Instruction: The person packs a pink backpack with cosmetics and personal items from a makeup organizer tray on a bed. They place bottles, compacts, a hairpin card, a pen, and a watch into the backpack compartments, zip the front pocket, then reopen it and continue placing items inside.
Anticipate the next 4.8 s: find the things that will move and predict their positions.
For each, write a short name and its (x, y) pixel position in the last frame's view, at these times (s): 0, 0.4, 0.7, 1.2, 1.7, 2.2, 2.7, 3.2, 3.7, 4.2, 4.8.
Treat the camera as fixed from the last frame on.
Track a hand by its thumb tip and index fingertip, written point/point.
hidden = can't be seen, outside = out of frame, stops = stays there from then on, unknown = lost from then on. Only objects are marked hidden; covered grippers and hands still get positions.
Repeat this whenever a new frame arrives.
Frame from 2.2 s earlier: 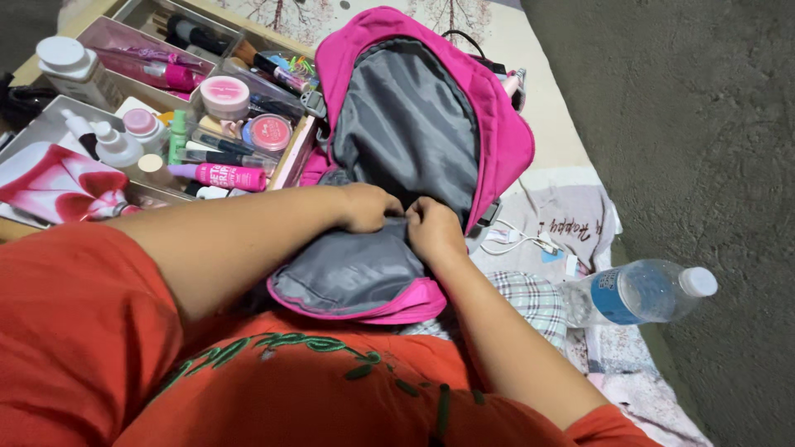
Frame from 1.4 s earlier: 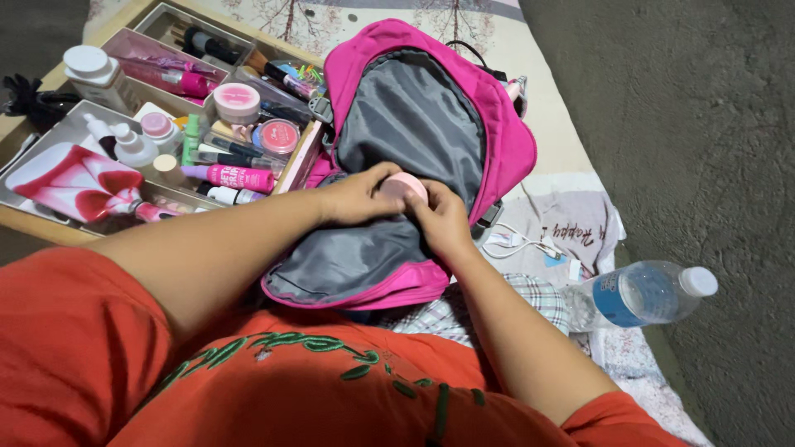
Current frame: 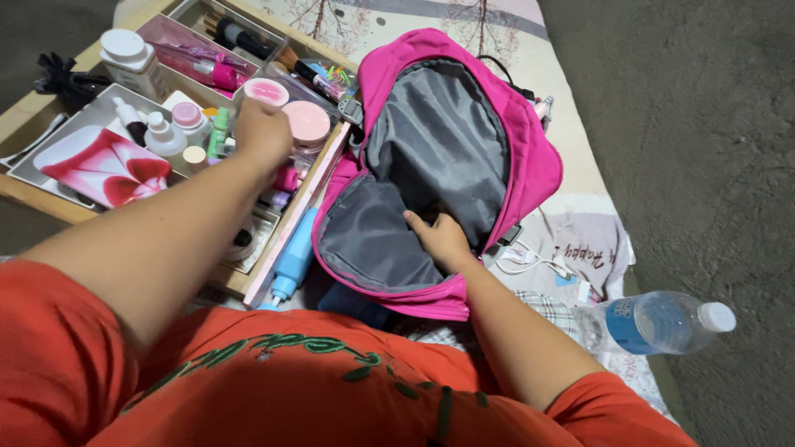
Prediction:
left hand: (280, 109)/(280, 108) (390, 196)/(387, 196) (393, 210)/(386, 206) (390, 212)/(384, 195) (389, 210)/(376, 204) (385, 206)/(382, 196) (376, 197)/(377, 189) (372, 204)/(370, 198) (369, 186)/(373, 181) (366, 194)/(370, 184) (382, 203)/(387, 196)
right hand: (405, 215)/(430, 233) (397, 220)/(409, 219) (400, 222)/(395, 231) (416, 207)/(421, 227) (411, 226)/(422, 242) (410, 225)/(419, 239) (409, 228)/(401, 253) (410, 210)/(408, 200) (449, 179)/(443, 180) (408, 223)/(401, 211) (398, 214)/(397, 195)

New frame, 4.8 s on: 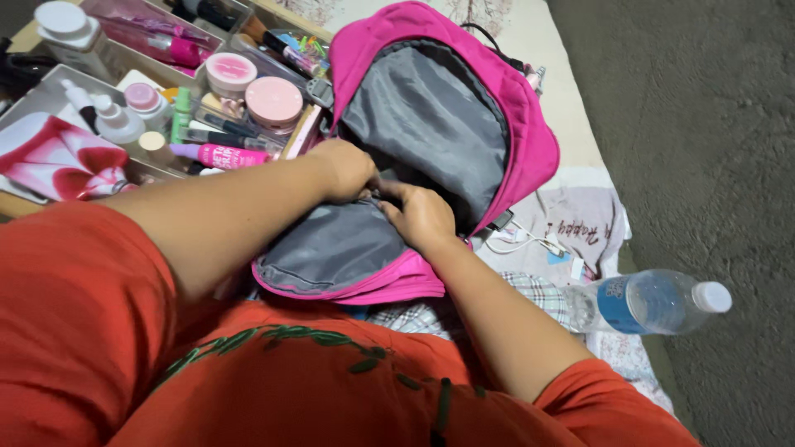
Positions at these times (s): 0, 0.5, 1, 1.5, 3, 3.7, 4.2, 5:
slim cosmetic pen: (385, 187) (388, 202) (309, 98) (272, 71) (268, 75) hidden hidden hidden
small dark ring-shaped hair tie: hidden hidden hidden hidden (390, 191) (275, 113) (264, 124) (256, 93)
left hand: (364, 196)/(369, 188) (362, 211)/(374, 202) (324, 100)/(316, 87) (259, 52)/(240, 40) (387, 186)/(386, 179) (274, 112)/(260, 103) (263, 126)/(249, 121) (244, 90)/(248, 90)
right hand: (381, 208)/(379, 188) (373, 211)/(384, 207) (381, 208)/(383, 188) (398, 184)/(399, 169) (394, 189)/(402, 186) (385, 204)/(398, 213) (379, 210)/(385, 213) (347, 173)/(359, 179)

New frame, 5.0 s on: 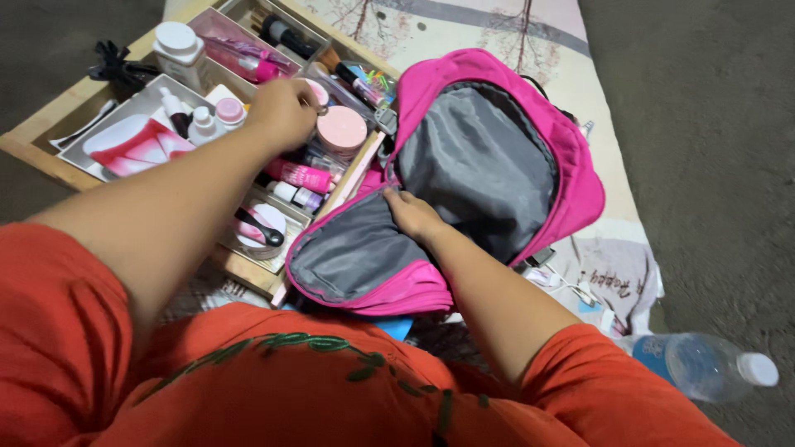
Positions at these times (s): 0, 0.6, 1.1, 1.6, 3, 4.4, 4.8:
pink backpack: (453, 189) (454, 188) (467, 189) (462, 186) (464, 195) (476, 185) (478, 186)
left hand: (310, 106)/(314, 105) (366, 173)/(371, 167) (422, 227)/(416, 209) (408, 208)/(402, 191) (363, 260)/(378, 233) (406, 160)/(413, 155) (406, 149)/(412, 152)
right hand: (390, 191)/(399, 198) (397, 198)/(410, 215) (443, 242)/(464, 245) (427, 225)/(428, 244) (439, 230)/(428, 234) (553, 201)/(549, 188) (557, 206)/(552, 193)

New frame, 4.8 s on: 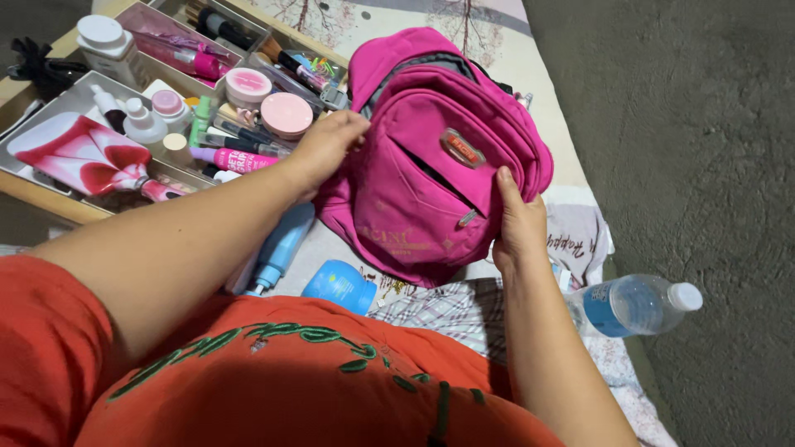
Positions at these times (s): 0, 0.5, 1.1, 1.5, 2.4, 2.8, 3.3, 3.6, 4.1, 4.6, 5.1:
pink backpack: (432, 159) (431, 158) (407, 153) (408, 153) (412, 154) (415, 163) (417, 155) (418, 153) (425, 155) (435, 153) (426, 146)
left hand: (361, 129)/(367, 132) (413, 133)/(407, 87) (354, 103)/(348, 83) (354, 101)/(349, 82) (364, 113)/(363, 93) (383, 130)/(385, 109) (378, 126)/(381, 103) (381, 131)/(385, 107) (386, 130)/(393, 106) (425, 149)/(434, 111) (477, 203)/(482, 190)
right hand: (504, 167)/(500, 158) (495, 126)/(482, 117) (443, 195)/(444, 198) (432, 231)/(435, 239) (457, 229)/(459, 237) (475, 211)/(467, 220) (451, 236)/(439, 243) (453, 229)/(442, 238) (461, 234)/(463, 245) (495, 195)/(486, 208) (491, 192)/(485, 199)

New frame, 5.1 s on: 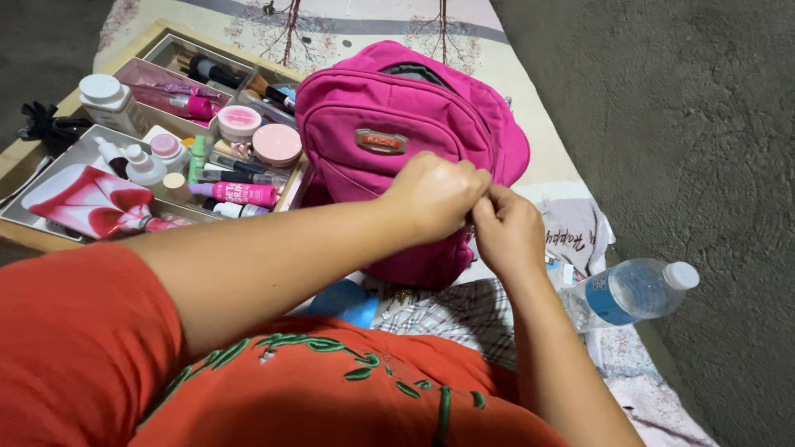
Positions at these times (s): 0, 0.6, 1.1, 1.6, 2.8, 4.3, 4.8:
pink backpack: (412, 159) (408, 165) (408, 167) (401, 166) (410, 172) (422, 174) (422, 175)
left hand: (467, 207)/(470, 194) (465, 196)/(456, 194) (454, 137)/(440, 135) (426, 129)/(408, 133) (355, 112)/(344, 117) (364, 137)/(355, 151) (352, 141)/(345, 152)
right hand: (479, 195)/(476, 203) (458, 206)/(471, 198) (448, 208)/(457, 190) (428, 215)/(450, 174) (417, 178)/(424, 173) (460, 175)/(459, 178) (395, 171)/(407, 143)

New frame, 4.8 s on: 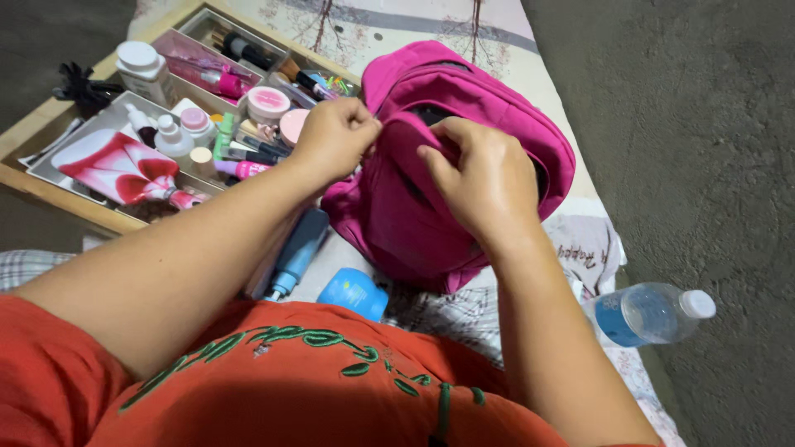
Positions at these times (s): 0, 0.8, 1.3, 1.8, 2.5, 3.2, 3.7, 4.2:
purple spray bottle with white top: hidden hidden (408, 198) (408, 198) (405, 204) (414, 192) (352, 140) (238, 57)
left hand: (377, 126)/(369, 136) (353, 141)/(363, 110) (355, 232)/(373, 220) (345, 223)/(366, 211) (342, 230)/(361, 221) (393, 186)/(385, 110) (297, 70)/(312, 89) outside/(192, 7)
right hand: (423, 161)/(438, 133) (442, 179)/(423, 170) (482, 115)/(477, 107) (426, 226)/(414, 220) (415, 232)/(427, 200) (411, 227)/(414, 187) (428, 187)/(415, 164) (422, 190)/(405, 188)

